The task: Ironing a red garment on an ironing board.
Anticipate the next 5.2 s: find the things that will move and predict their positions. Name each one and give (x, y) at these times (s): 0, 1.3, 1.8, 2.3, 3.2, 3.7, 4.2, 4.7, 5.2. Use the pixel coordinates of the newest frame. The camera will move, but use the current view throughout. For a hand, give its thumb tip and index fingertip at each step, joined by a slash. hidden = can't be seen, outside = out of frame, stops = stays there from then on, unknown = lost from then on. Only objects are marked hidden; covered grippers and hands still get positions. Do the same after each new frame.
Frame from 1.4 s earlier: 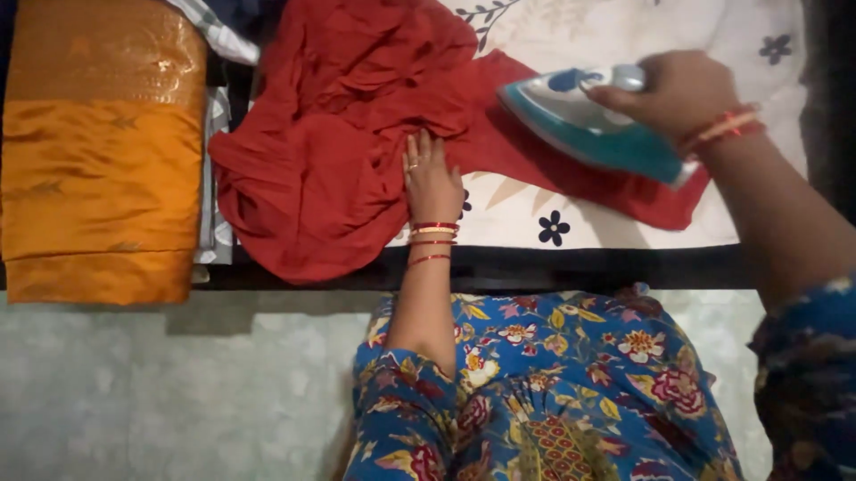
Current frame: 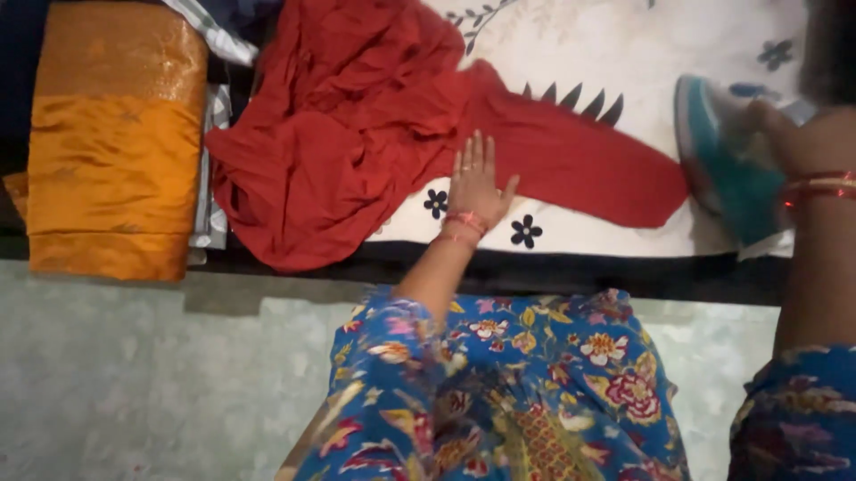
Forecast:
teal and white steam iron: (736, 160) (734, 156) (710, 120) (715, 111) (716, 117) (717, 112) (694, 153) (662, 134) (568, 182)
left hand: (535, 179)/(514, 139) (525, 152)/(523, 112) (426, 86)/(417, 76) (512, 195)/(495, 162) (482, 195)/(468, 167) (463, 178)/(465, 164) (462, 182)/(462, 167) (457, 181)/(451, 160) (435, 194)/(428, 147)
right hand: (757, 112)/(798, 141) (747, 100)/(796, 132) (719, 78)/(776, 103) (776, 28)/(756, 62) (764, 53)/(744, 75) (739, 133)/(758, 128) (690, 204)/(706, 182) (693, 152)/(719, 136) (558, 184)/(589, 160)

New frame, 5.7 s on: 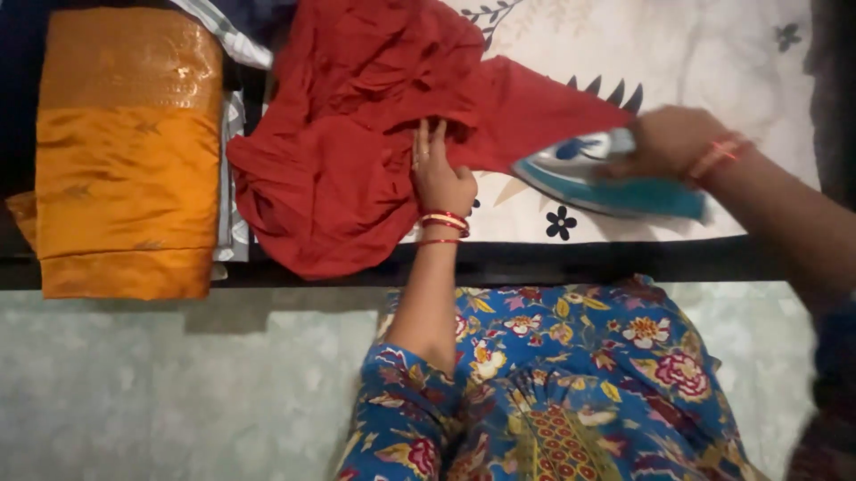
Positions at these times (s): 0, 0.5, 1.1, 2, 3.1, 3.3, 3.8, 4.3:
teal and white steam iron: (609, 176) (563, 115) (655, 184) (690, 176) (666, 148) (661, 92) (801, 57) (785, 62)
left hand: (456, 167)/(445, 123) (512, 181)/(505, 161) (528, 176)/(519, 137) (548, 189)/(533, 144) (542, 185)/(527, 150) (540, 187)/(527, 153) (536, 194)/(526, 157) (533, 192)/(523, 157)
right hand: (593, 180)/(637, 165) (546, 107)/(593, 97) (639, 175)/(684, 172) (678, 160)/(727, 163) (662, 139)/(714, 132) (662, 83)/(713, 79) (789, 88)/(804, 82) (768, 122)/(771, 101)

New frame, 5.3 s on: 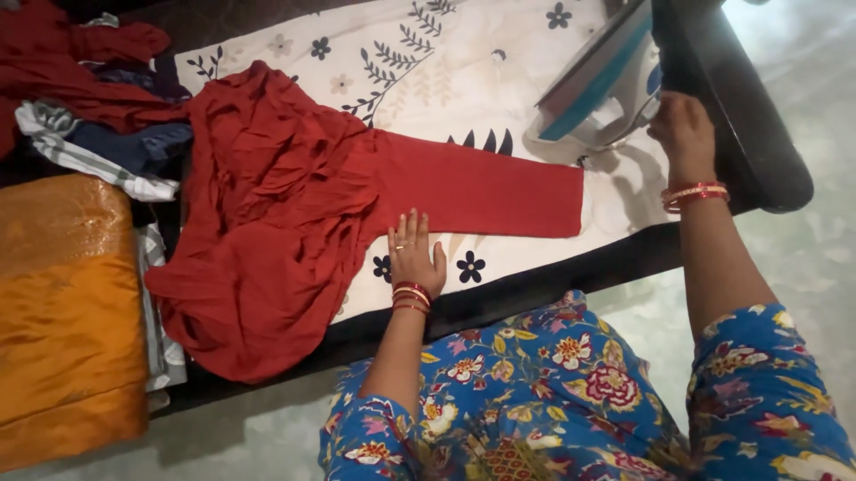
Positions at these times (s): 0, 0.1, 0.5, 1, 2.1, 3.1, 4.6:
teal and white steam iron: (605, 87) (603, 86) (600, 83) (600, 85) (593, 82) (586, 87) (586, 87)
red long-sleeved garment: (294, 214) (294, 214) (294, 214) (294, 214) (294, 214) (294, 214) (319, 252)
left hand: (438, 245)/(422, 214) (437, 245)/(421, 215) (435, 245)/(420, 214) (435, 246)/(419, 215) (431, 243)/(416, 212) (403, 217)/(386, 184) (358, 189)/(354, 163)
right hand: (653, 113)/(660, 98) (678, 99)/(662, 90) (673, 83)/(649, 86) (668, 92)/(637, 94) (630, 116)/(633, 96) (664, 110)/(663, 107) (430, 175)/(413, 174)

